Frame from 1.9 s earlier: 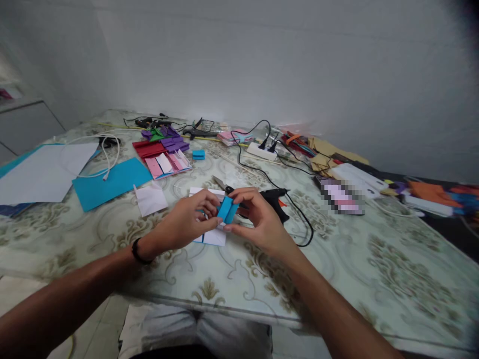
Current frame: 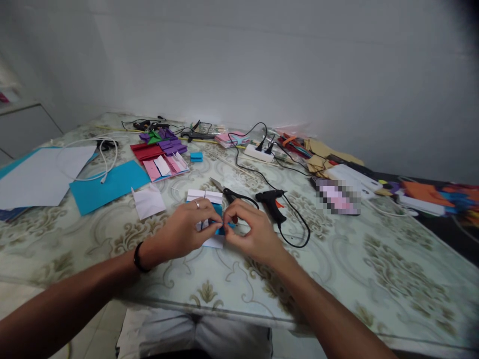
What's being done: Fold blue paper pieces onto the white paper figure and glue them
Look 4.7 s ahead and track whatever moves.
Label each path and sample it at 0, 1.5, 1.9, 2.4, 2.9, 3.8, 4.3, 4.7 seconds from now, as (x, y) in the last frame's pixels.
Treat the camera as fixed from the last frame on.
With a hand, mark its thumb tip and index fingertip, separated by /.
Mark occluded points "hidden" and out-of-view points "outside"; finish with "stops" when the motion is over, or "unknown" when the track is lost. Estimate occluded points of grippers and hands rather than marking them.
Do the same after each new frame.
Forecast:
small folded blue paper piece: (222, 228) (231, 219) (223, 222) (218, 214) (217, 213) (222, 220) (218, 219) (214, 213)
left hand: (219, 223)/(221, 228) (202, 211)/(204, 214) (215, 217)/(219, 217) (212, 210)/(215, 208) (210, 211)/(213, 209) (219, 225)/(220, 216) (217, 219)/(219, 221) (212, 215)/(217, 214)
right hand: (228, 225)/(228, 229) (242, 216)/(243, 218) (233, 217)/(233, 221) (230, 220)/(223, 213) (232, 220)/(221, 215) (231, 213)/(228, 214) (226, 218)/(224, 219) (243, 203)/(238, 203)

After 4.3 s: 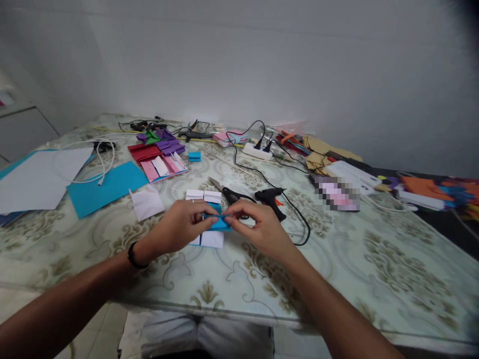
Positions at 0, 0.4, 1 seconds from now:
left hand: (216, 219)/(218, 221) (211, 215)/(216, 214) (208, 214)/(230, 206)
right hand: (225, 217)/(223, 219) (241, 202)/(236, 202) (266, 209)/(276, 208)

